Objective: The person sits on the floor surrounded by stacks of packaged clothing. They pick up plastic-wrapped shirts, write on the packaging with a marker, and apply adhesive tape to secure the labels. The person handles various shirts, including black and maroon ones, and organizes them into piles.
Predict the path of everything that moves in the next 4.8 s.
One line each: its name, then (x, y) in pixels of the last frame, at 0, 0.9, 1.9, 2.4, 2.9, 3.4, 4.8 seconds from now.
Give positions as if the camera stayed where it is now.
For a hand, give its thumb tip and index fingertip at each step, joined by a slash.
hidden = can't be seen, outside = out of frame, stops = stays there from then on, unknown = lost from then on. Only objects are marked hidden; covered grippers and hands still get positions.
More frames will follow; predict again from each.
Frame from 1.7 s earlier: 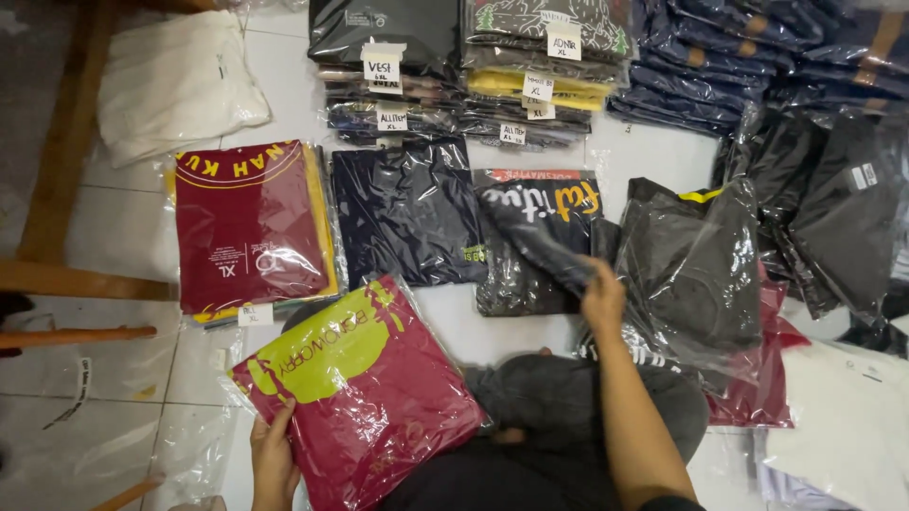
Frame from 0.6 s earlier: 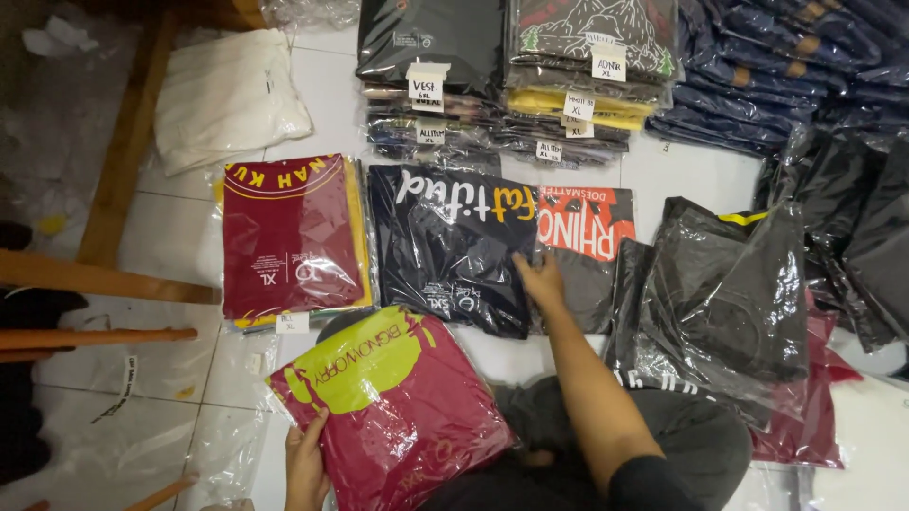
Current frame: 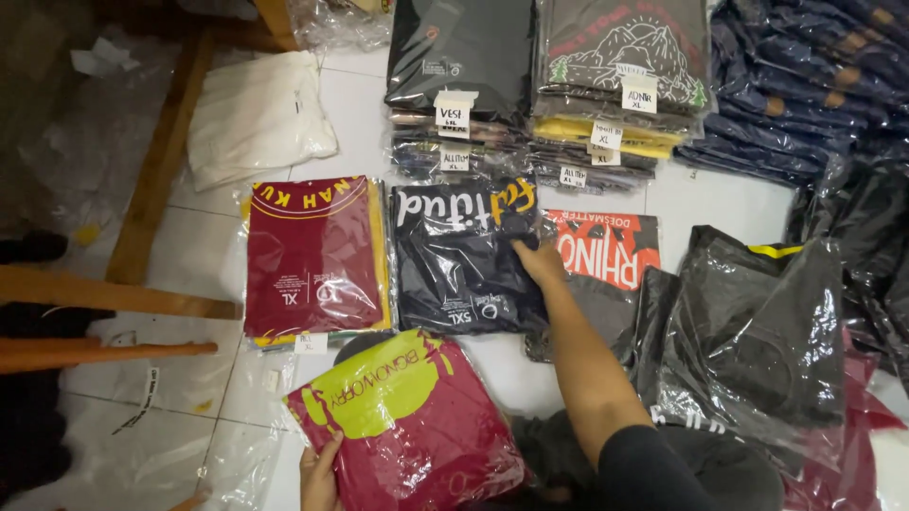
navy bagged 'fattitud' shirt: (467, 255) (529, 282) (559, 299) (642, 328) (624, 351) (609, 345) (595, 345)
left hand: (337, 440)/(340, 432) (337, 434)/(338, 426) (500, 283)/(485, 272) (522, 344)/(513, 285) (515, 292)/(518, 286) (503, 279)/(505, 278) (511, 286)/(506, 289)
right hand: (516, 244)/(540, 250) (566, 276)/(582, 277) (644, 318)/(656, 318) (766, 349)/(767, 325) (766, 337)/(747, 336) (746, 310)/(779, 282) (692, 329)/(699, 326)

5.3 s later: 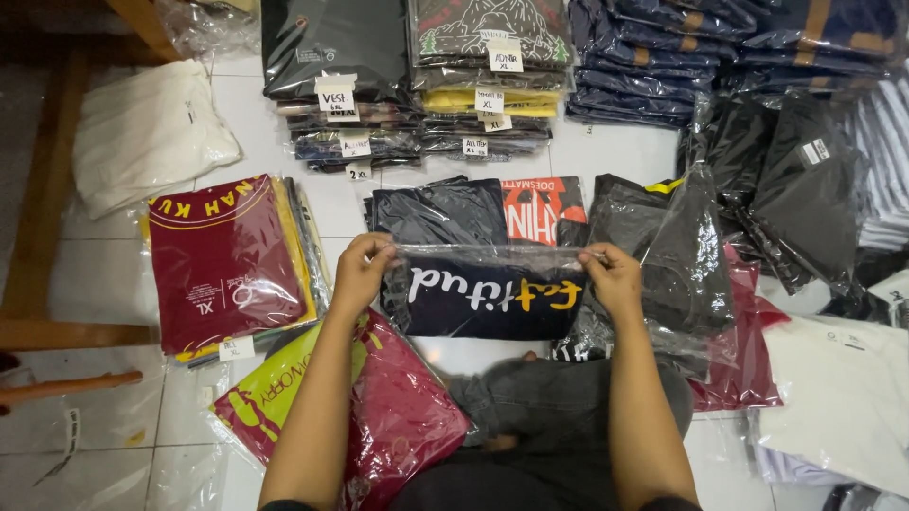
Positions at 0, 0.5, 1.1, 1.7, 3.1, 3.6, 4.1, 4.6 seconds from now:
navy bagged 'fattitud' shirt: (490, 292) (456, 235) (450, 235) (460, 265) (451, 267) (454, 256) (441, 263) (433, 252)
gray bagged 'RHINO' shirt: (541, 219) (541, 219) (541, 219) (541, 219) (541, 219) (541, 219) (524, 238) (499, 223)
left hand: (394, 249)/(394, 249) (335, 231)/(337, 239) (327, 246)/(332, 254) (364, 250)/(360, 261) (385, 213)/(379, 225) (410, 259)/(387, 257) (396, 270)/(379, 267) (386, 259)/(368, 257)
right hand: (581, 258)/(584, 252) (546, 165)/(561, 156) (524, 238)/(523, 238) (504, 267)/(529, 253) (497, 320)/(518, 306) (542, 298)/(545, 283) (535, 335)/(535, 276) (581, 255)/(581, 240)

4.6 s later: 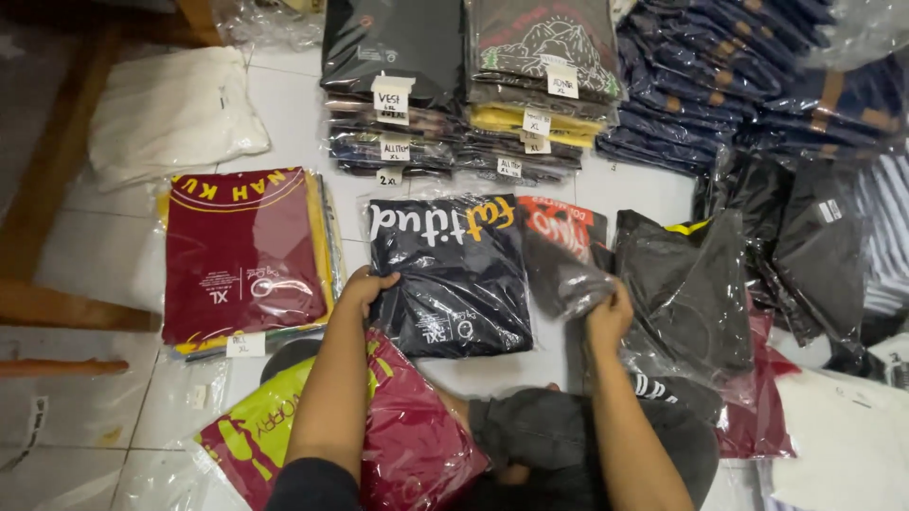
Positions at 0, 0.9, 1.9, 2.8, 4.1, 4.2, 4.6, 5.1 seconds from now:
navy bagged 'fattitud' shirt: (450, 274) hidden hidden hidden (483, 327) (483, 327) hidden hidden
gray bagged 'RHINO' shirt: (565, 258) (455, 275) (504, 272) (495, 280) (487, 250) (485, 252) (480, 269) (482, 266)
left hand: (403, 276)/(381, 271) (424, 272)/(399, 269) (452, 281)/(423, 267) (463, 301)/(436, 296) (448, 326)/(432, 330) (445, 329)/(433, 326) (430, 329)/(424, 326) (431, 332)/(416, 328)
right hand: (606, 294)/(606, 280) (497, 314)/(527, 285) (455, 376)/(452, 311) (554, 303)/(571, 287) (537, 301)/(522, 269) (534, 298)/(515, 271) (490, 340)/(477, 314) (503, 340)/(499, 295)

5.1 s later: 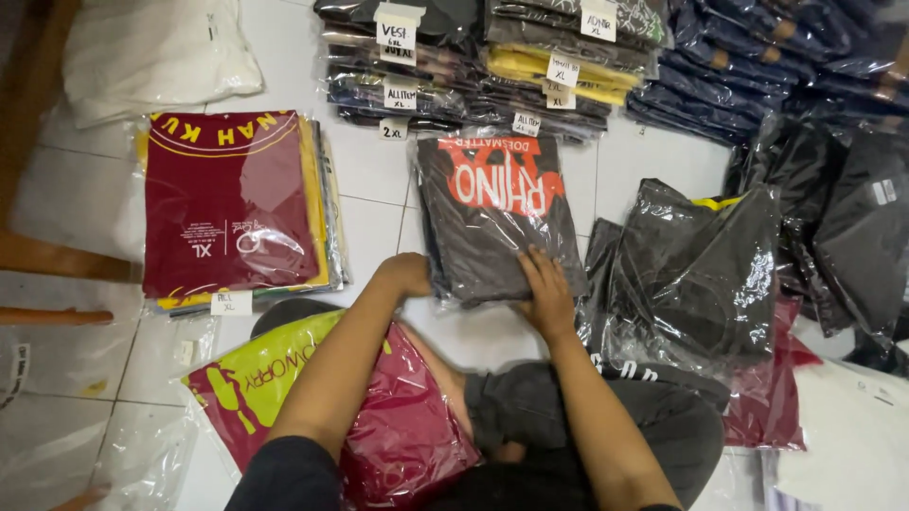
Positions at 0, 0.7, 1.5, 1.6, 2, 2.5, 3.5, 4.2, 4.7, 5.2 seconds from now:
small white paper label: hidden hidden (476, 243) (483, 258) (520, 277) (520, 289) (493, 272) (504, 283) (509, 282) (489, 281)
white marker pen: hidden hidden hidden hidden hidden hidden (598, 323) (591, 330) (608, 333) (546, 271)
black marker cap: hidden hidden hidden hidden hidden hidden hidden (542, 318) (504, 291) (470, 267)
left hand: (440, 284)/(424, 278) (462, 278)/(427, 266) (480, 259)/(480, 234) (489, 265)/(479, 249) (516, 258)/(513, 273) (510, 281)/(512, 267) (488, 287)/(486, 280) (544, 338)/(544, 302) (494, 285)/(501, 289) (483, 297)/(478, 279)
right hand: (515, 299)/(519, 252) (564, 257)/(579, 253) (673, 345)/(675, 336) (737, 381)/(737, 375) (672, 495)/(699, 491) outside (625, 305)/(580, 319) (565, 318)/(570, 324) (581, 317)/(583, 318) (509, 276)/(514, 274)

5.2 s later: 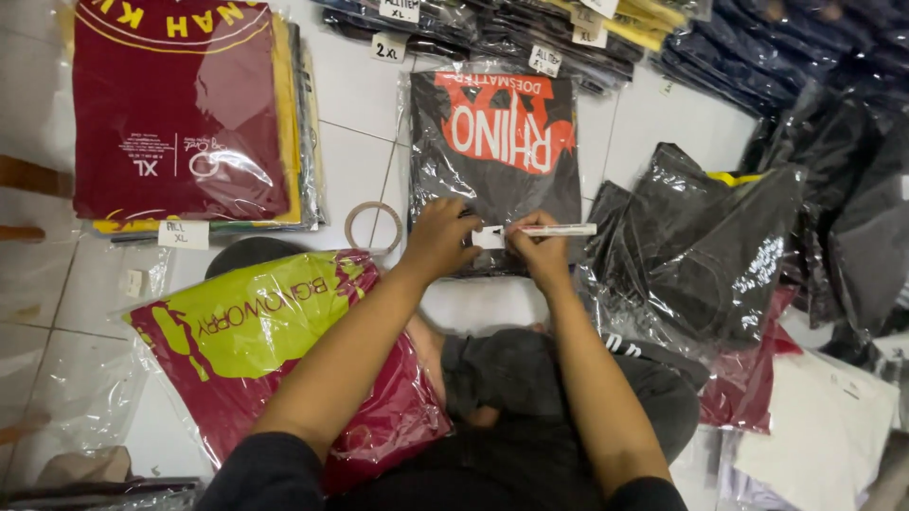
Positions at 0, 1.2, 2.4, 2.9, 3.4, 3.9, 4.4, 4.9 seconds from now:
white marker pen: (551, 230) (529, 238) (529, 237) (527, 240) (529, 237) (527, 238) (530, 240) (549, 244)
right hand: (509, 231)/(515, 229) (491, 237)/(499, 237) (492, 240)/(500, 239) (488, 242)/(497, 241) (492, 236)/(498, 238) (491, 236)/(499, 239) (495, 236)/(503, 239) (508, 244)/(515, 244)

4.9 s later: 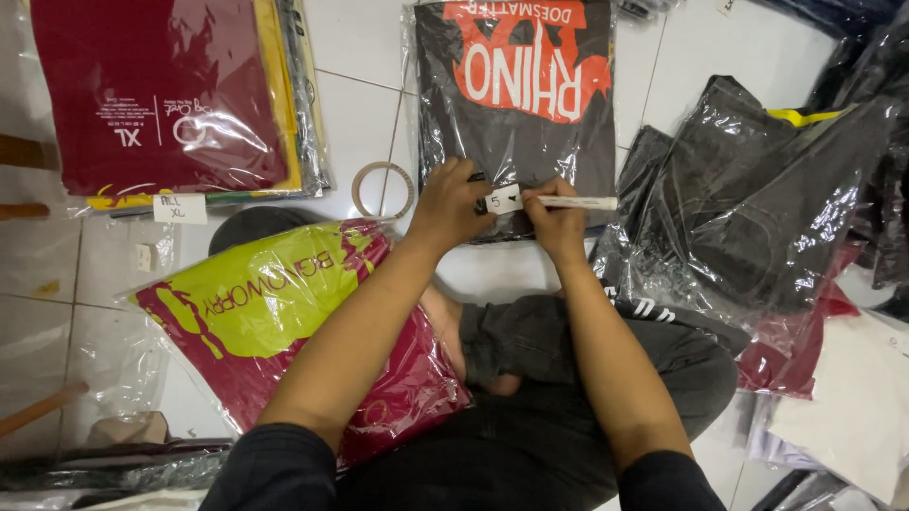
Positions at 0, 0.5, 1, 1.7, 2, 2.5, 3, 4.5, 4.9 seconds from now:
small white paper label: (503, 200) (507, 202) (503, 204) (503, 200) (501, 201) (504, 199) (503, 200) (537, 187) (537, 187)
white marker pen: (571, 202) (570, 203) (557, 203) (563, 202) (553, 202) (566, 202) (559, 201) (636, 241) (609, 239)
black marker cap: (479, 177) hidden hidden hidden hidden hidden hidden hidden (532, 197)
left hand: (493, 217)/(490, 194) (507, 224)/(510, 188) (500, 218)/(507, 191) (499, 215)/(506, 189) (499, 215)/(503, 191) (499, 215)/(506, 191) (498, 215)/(505, 190) (497, 149)/(514, 166) (522, 194)/(531, 180)
right hand: (525, 201)/(533, 201) (523, 199)/(533, 202) (515, 196)/(527, 203) (518, 199)/(527, 202) (507, 199)/(521, 201) (520, 202)/(528, 204) (516, 196)/(529, 202) (608, 225)/(605, 221) (575, 229)/(584, 218)

